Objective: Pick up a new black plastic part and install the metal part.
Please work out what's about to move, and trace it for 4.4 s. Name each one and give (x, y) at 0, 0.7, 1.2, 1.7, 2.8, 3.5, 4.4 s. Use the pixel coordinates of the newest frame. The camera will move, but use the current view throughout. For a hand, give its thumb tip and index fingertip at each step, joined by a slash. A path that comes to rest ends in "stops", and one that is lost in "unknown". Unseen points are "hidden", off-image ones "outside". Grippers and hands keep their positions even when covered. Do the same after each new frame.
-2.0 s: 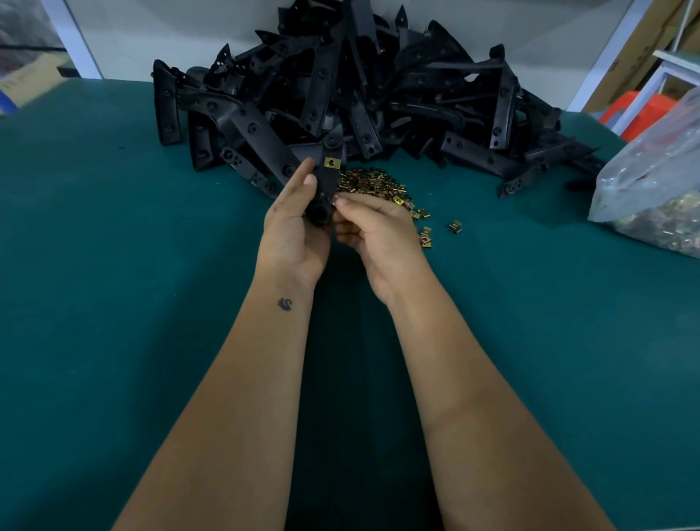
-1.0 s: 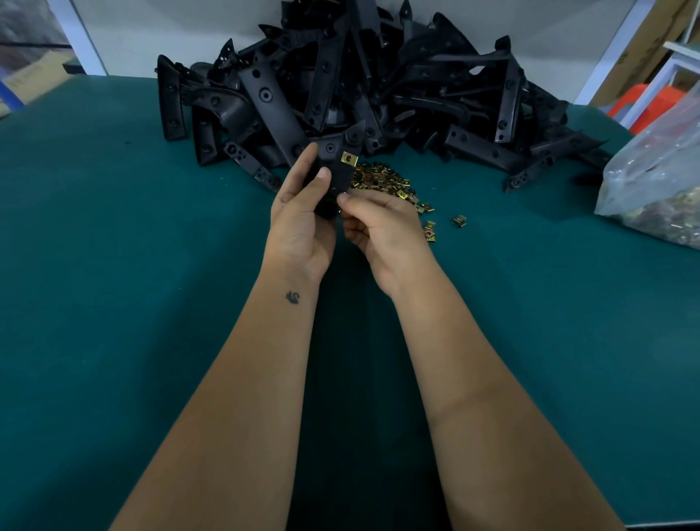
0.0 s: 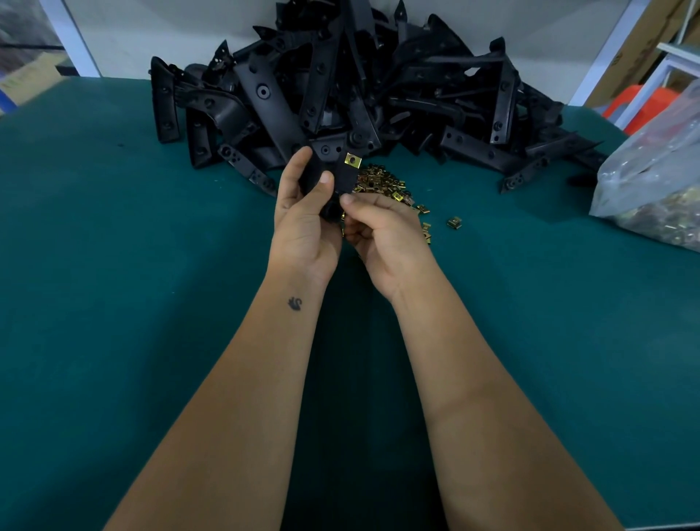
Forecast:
black L-shaped plastic part: (302, 146) (313, 142) (311, 136) (319, 158) (284, 203) (282, 204) (276, 209)
left hand: (334, 178)/(316, 149) (344, 180)/(339, 148) (341, 177)/(333, 141) (341, 177)/(305, 144) (325, 193)/(326, 173) (324, 198)/(327, 177) (324, 202)/(324, 173)
right hand: (338, 202)/(340, 200) (342, 209)/(351, 209) (338, 206)/(347, 206) (340, 197)/(349, 202) (333, 188)/(354, 186) (334, 192)/(350, 182) (326, 192)/(343, 195)

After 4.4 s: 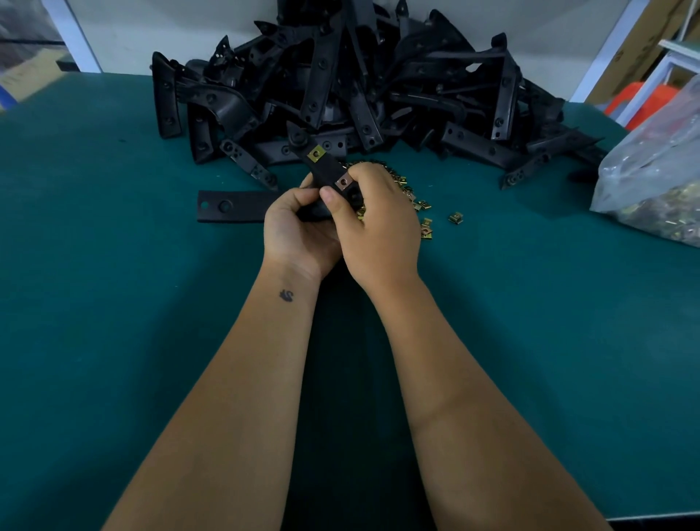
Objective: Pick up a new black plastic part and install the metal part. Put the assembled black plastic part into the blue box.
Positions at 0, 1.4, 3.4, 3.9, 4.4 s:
black L-shaped plastic part: (279, 204) (278, 199) outside hidden hidden
copper-colored metal clip: (343, 182) (334, 194) hidden hidden hidden
left hand: (326, 197)/(326, 168) (320, 202)/(329, 184) outside outside outside
right hand: (329, 187)/(345, 190) (305, 195)/(323, 179) outside unknown

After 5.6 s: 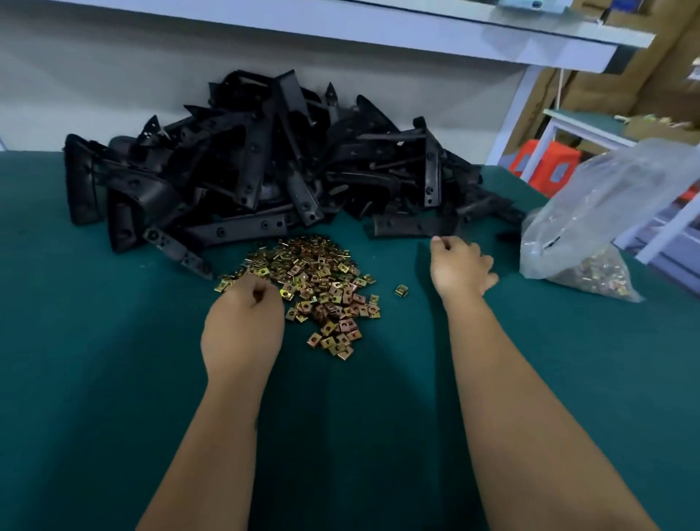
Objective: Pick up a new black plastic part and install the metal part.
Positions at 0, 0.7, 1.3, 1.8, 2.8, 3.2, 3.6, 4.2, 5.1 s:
black L-shaped plastic part: (424, 226) (325, 249) (209, 270) (173, 276) (245, 277) (250, 274) (247, 272) (252, 272) (187, 283)
gold metal clip: hidden hidden hidden (294, 313) (320, 268) (322, 268) (317, 272) (315, 276) (244, 248)
left hand: (264, 291)/(280, 297) (222, 265)/(224, 235) (249, 262)/(274, 261) (225, 270)/(222, 261) (292, 281)/(298, 277) (295, 286)/(301, 272) (296, 274)/(296, 268) (306, 283)/(306, 267) (234, 265)/(240, 264)
right hand: (441, 238)/(441, 242) (355, 270)/(372, 276) (256, 297)/(261, 299) (293, 316)/(290, 302) (320, 276)/(320, 265) (320, 276)/(324, 263) (317, 277)/(328, 259) (317, 280)/(343, 273) (313, 312)/(311, 305)

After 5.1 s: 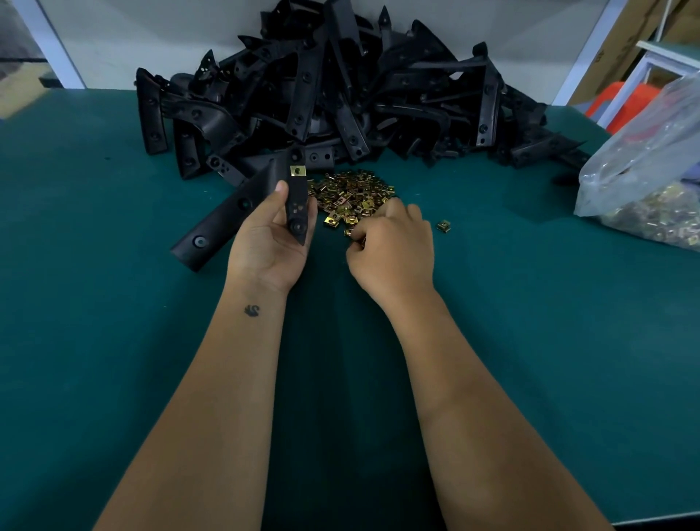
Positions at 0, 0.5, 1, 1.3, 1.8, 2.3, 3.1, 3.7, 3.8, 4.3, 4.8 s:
black L-shaped plastic part: (247, 201) (258, 201) (273, 197) (278, 196) (283, 195) (286, 192) (291, 190) (302, 190) (303, 190) (290, 189) (289, 190)
gold metal clip: (297, 171) (309, 170) (325, 166) (331, 166) (335, 163) (340, 161) (346, 160) (359, 169) (362, 171) (343, 155) (346, 160)
copper-colored metal clip: hidden (347, 207) (354, 199) (359, 192) (354, 197) (352, 199) (350, 201) (347, 198) stops
left hand: (288, 186)/(293, 186) (300, 189)/(306, 187) (319, 201)/(324, 186) (324, 199)/(327, 190) (329, 196)/(336, 189) (331, 197)/(339, 188) (335, 196)/(343, 187) (340, 201)/(352, 196) (342, 203)/(352, 198) (330, 194)/(348, 186) (332, 190)/(348, 191)
right hand: (357, 238)/(355, 233) (350, 213)/(346, 191) (354, 207)/(352, 189) (359, 202)/(358, 185) (354, 207)/(357, 188) (356, 202)/(353, 196) (351, 200)/(348, 197) (342, 206)/(351, 216) (342, 207)/(351, 219) (362, 192)/(347, 197) (350, 196)/(350, 202)

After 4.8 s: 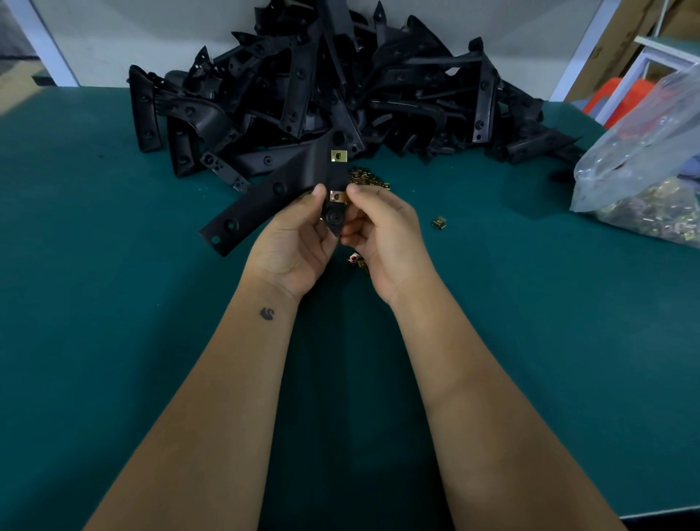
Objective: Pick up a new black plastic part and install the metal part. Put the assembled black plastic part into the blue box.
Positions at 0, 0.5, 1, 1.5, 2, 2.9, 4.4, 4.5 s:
black L-shaped plastic part: (282, 187) (270, 190) (324, 167) (378, 166) (457, 151) outside hidden hidden
gold metal clip: (339, 157) (329, 159) (383, 143) (432, 133) (521, 117) hidden hidden hidden
copper-colored metal clip: (338, 197) (333, 197) (375, 178) (432, 167) (525, 160) hidden hidden hidden
left hand: (326, 186)/(342, 188) (304, 177)/(335, 175) (298, 184)/(297, 188) (338, 194)/(337, 189) (429, 223)/(443, 224) outside (338, 228)/(347, 239) (345, 229)/(351, 241)
right hand: (344, 193)/(344, 198) (326, 212)/(332, 198) (368, 185)/(375, 175) (399, 164)/(403, 169) (443, 174)/(456, 162) outside (427, 198)/(423, 193) (428, 184)/(425, 175)

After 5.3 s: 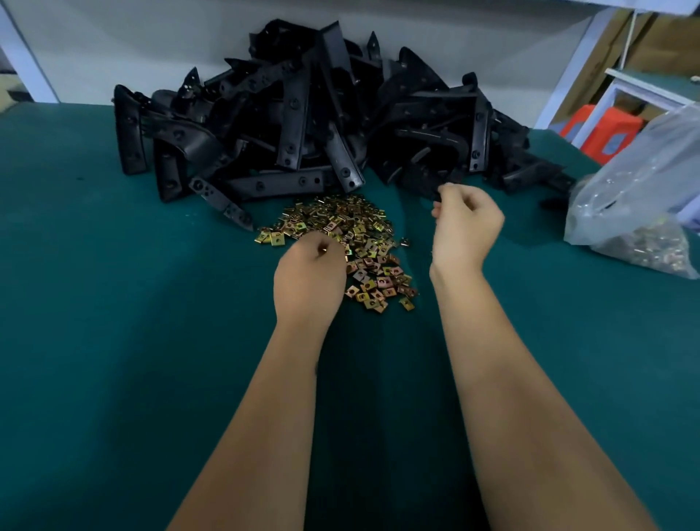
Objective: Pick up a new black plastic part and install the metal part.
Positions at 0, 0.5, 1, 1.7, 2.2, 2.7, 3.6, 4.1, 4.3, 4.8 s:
black L-shaped plastic part: (421, 177) (339, 203) (278, 203) (314, 216) (275, 200) (249, 205) (241, 219) (242, 220) (240, 217) (277, 201)
gold metal clip: hidden hidden hidden hidden hidden hidden (332, 273) (331, 272) (337, 262) (355, 217)
left hand: (330, 244)/(340, 256) (316, 228)/(338, 227) (297, 216)/(308, 195) (307, 228)/(243, 170) (308, 228)/(314, 218) (278, 230)/(282, 227) (280, 237)/(278, 232) (281, 237)/(280, 233) (277, 233)/(277, 226) (312, 228)/(314, 210)
right hand: (447, 192)/(438, 195) (374, 239)/(367, 244) (366, 236)/(361, 228) (387, 220)/(380, 224) (378, 230)/(365, 227) (381, 257)/(373, 245) (357, 271)/(332, 260) (327, 275)/(330, 261) (334, 266)/(337, 261) (354, 230)/(355, 217)

